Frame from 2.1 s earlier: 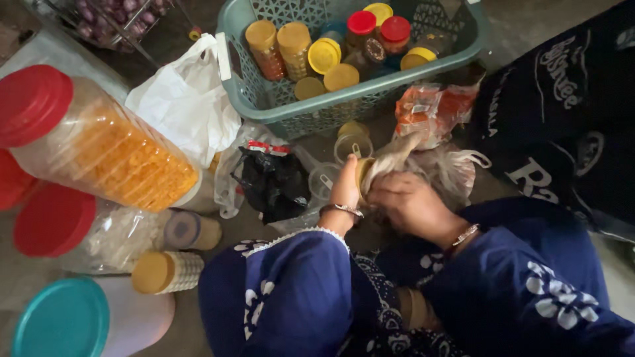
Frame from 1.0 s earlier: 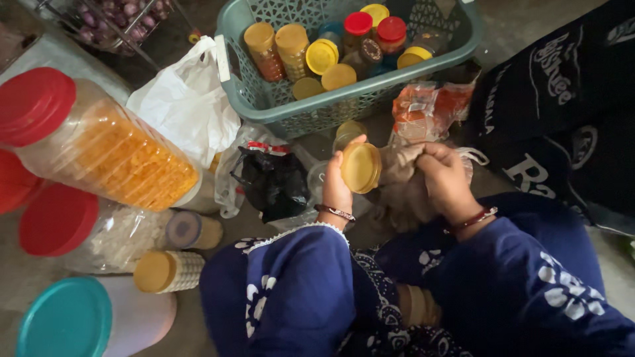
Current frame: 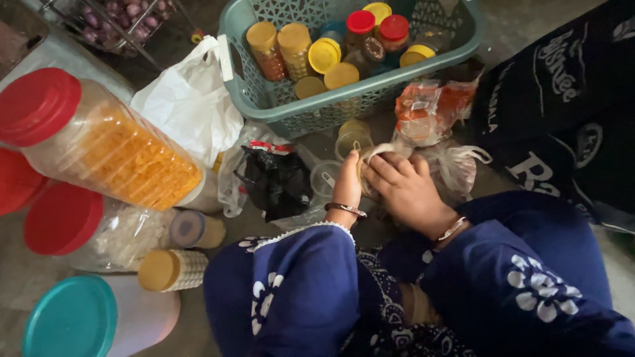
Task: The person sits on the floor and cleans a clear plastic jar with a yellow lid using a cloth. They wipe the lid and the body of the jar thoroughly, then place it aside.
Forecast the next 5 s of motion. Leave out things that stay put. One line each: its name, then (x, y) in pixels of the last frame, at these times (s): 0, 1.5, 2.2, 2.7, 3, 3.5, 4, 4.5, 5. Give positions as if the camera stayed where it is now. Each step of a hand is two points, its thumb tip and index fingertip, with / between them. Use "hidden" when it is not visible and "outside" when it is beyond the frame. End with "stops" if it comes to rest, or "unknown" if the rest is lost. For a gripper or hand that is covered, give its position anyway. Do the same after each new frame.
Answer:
yellow jar lid: (362, 172) (360, 174) (382, 165) (368, 167) (376, 166) (363, 177) (356, 170) (383, 175) (378, 171)
beige wiping cloth: (385, 159) (372, 177) (395, 186) (389, 180) (389, 190) (399, 168) (372, 199) (413, 198) (407, 194)
left hand: (349, 154)/(368, 157) (350, 160)/(368, 149) (381, 172)/(383, 147) (353, 174)/(366, 151) (372, 170)/(372, 149) (342, 153)/(377, 155) (335, 157)/(354, 147) (357, 159)/(378, 155) (348, 156)/(369, 139)
right hand: (379, 189)/(363, 165) (387, 192)/(371, 162) (389, 167)/(377, 166) (374, 188)/(369, 189) (389, 170)/(384, 172) (378, 195)/(364, 175) (372, 206)/(362, 191) (414, 158)/(403, 152) (408, 154)/(413, 145)

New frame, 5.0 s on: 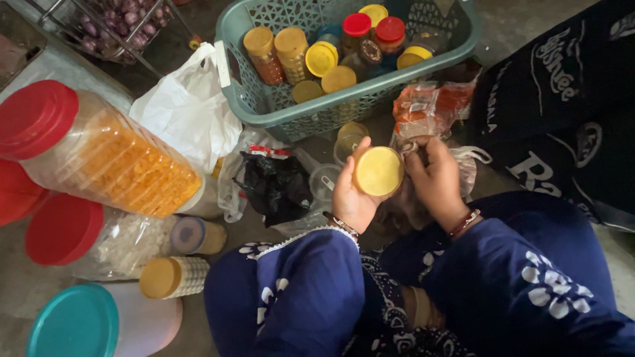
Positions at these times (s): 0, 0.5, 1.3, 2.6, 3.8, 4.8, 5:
yellow jar lid: (379, 172) (367, 168) (370, 172) (362, 169) (372, 177) stops
beige wiping cloth: (408, 193) (405, 179) (375, 186) (374, 203) (397, 167) (392, 176) (397, 170)
left hand: (348, 157)/(369, 139) (330, 155)/(358, 138) (355, 157)/(378, 151) (339, 157)/(361, 145) (345, 155)/(376, 155) (356, 161)/(379, 157) (351, 161)/(371, 153)
right hand: (408, 154)/(413, 145) (412, 161)/(411, 151) (374, 204)/(356, 187) (379, 197)/(359, 191) (408, 196)/(417, 185) (389, 193)/(368, 172) (391, 186)/(379, 166)

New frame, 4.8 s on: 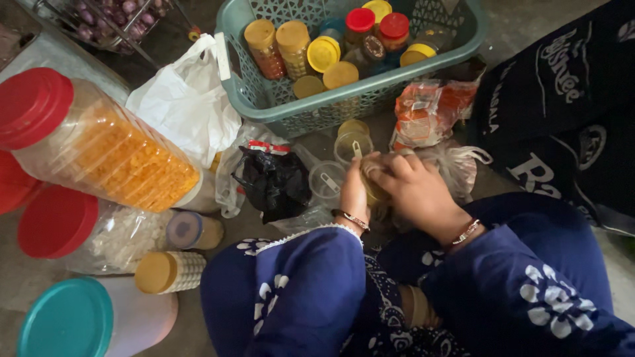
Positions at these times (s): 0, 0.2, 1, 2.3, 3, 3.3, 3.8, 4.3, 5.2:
yellow jar lid: (371, 181) (369, 177) (366, 169) (364, 189) (360, 206) (361, 198) (353, 175) (373, 174) (379, 176)
beige wiping cloth: (391, 174) (396, 168) (376, 192) (378, 177) (379, 186) (378, 182) (387, 177) (390, 195) (397, 169)
left hand: (355, 158)/(378, 154) (349, 159)/(370, 151) (343, 155)/(365, 143) (358, 156)/(382, 159) (342, 151)/(385, 167) (346, 152)/(384, 169) (312, 153)/(358, 154) (358, 163)/(370, 152) (407, 188)/(391, 156)
right hand: (388, 191)/(367, 169) (390, 184)/(378, 164) (385, 192)/(370, 184) (381, 197)/(370, 181) (383, 201)/(366, 188) (385, 193)/(371, 176) (388, 201)/(370, 188) (399, 179)/(380, 153) (393, 171)/(392, 156)

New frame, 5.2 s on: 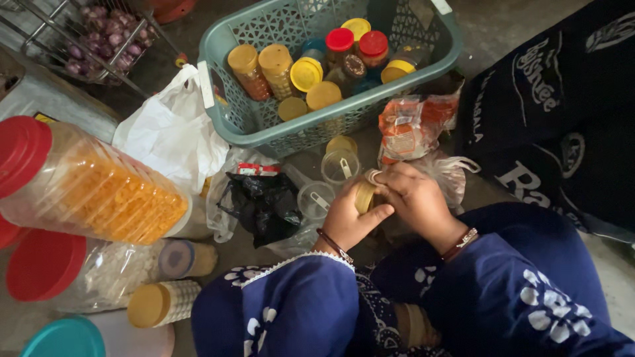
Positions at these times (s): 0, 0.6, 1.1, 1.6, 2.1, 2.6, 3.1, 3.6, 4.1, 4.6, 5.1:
yellow jar lid: (365, 196) (364, 194) (370, 196) (371, 191) (374, 190) (369, 195) (376, 188) (367, 192) (357, 185) (367, 190) (349, 177)
beige wiping cloth: (382, 188) (376, 185) (383, 181) (391, 195) (395, 203) (391, 208) (396, 209) (389, 210) (385, 220) (395, 210) (381, 204)
left hand: (393, 207)/(376, 175) (387, 199)/(371, 188) (389, 205)/(378, 183) (383, 205)/(378, 192) (382, 207)/(376, 197) (381, 208)/(373, 200) (380, 204)/(373, 201) (380, 196)/(375, 192) (365, 188)/(361, 182) (355, 182)/(362, 172) (338, 174)/(342, 170)
right hand: (379, 190)/(376, 176) (381, 198)/(368, 181) (385, 192)/(372, 173) (391, 187)/(376, 169) (394, 182)/(393, 175) (388, 184)/(382, 173) (384, 187)/(380, 186) (387, 182)/(392, 174) (374, 202)/(367, 203) (379, 187)/(380, 181) (387, 188)/(373, 172)

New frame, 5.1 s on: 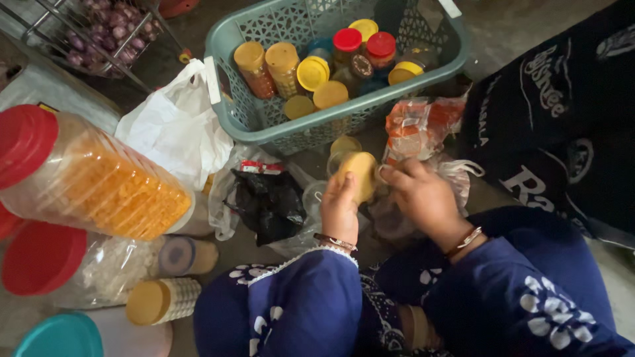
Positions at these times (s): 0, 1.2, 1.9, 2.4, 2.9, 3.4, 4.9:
yellow jar lid: (358, 178) (364, 183) (354, 182) (360, 184) (366, 188) (355, 179) (353, 180)
beige wiping cloth: (391, 205) (394, 201) (376, 205) (374, 194) (384, 196) (374, 193) (368, 198)
left hand: (348, 174)/(351, 170) (352, 183)/(358, 172) (336, 176)/(345, 169) (337, 175)/(349, 166) (354, 180)/(360, 171) (334, 174)/(343, 168) (332, 177)/(342, 171)
right hand: (397, 190)/(384, 173) (396, 193)/(384, 173) (383, 224)/(359, 203) (379, 204)/(362, 184) (395, 189)/(382, 168) (387, 200)/(366, 178) (375, 214)/(362, 189)

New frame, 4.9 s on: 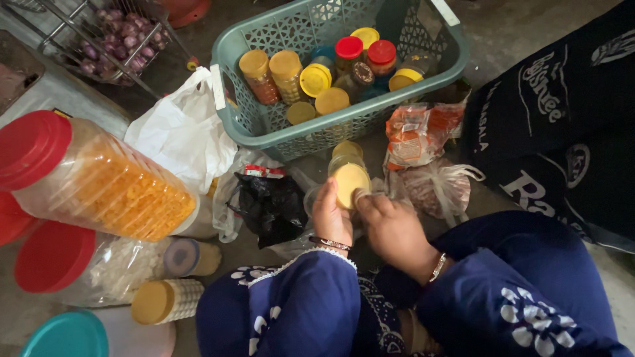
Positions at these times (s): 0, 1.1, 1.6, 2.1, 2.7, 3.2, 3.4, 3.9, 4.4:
yellow jar lid: (350, 185) (357, 199) (356, 197) (356, 201) (351, 198) (356, 198) (347, 195) (366, 200) (364, 204)
beige wiping cloth: (365, 203) (362, 193) (373, 198) (372, 200) (367, 208) (372, 197) (367, 212) (377, 190) (377, 192)
left hand: (330, 182)/(340, 176) (332, 177)/(365, 170) (336, 181)/(353, 169) (339, 181)/(362, 169) (320, 176)/(356, 170) (333, 179)/(356, 171) (323, 180)/(346, 169) (360, 205)/(357, 174) (350, 201)/(364, 177)
right hand: (372, 219)/(359, 194) (369, 222)/(354, 193) (377, 220)/(371, 209) (383, 212)/(368, 194) (379, 227)/(358, 212) (377, 217)/(367, 198) (375, 227)/(361, 213) (390, 204)/(368, 179) (381, 211)/(370, 180)

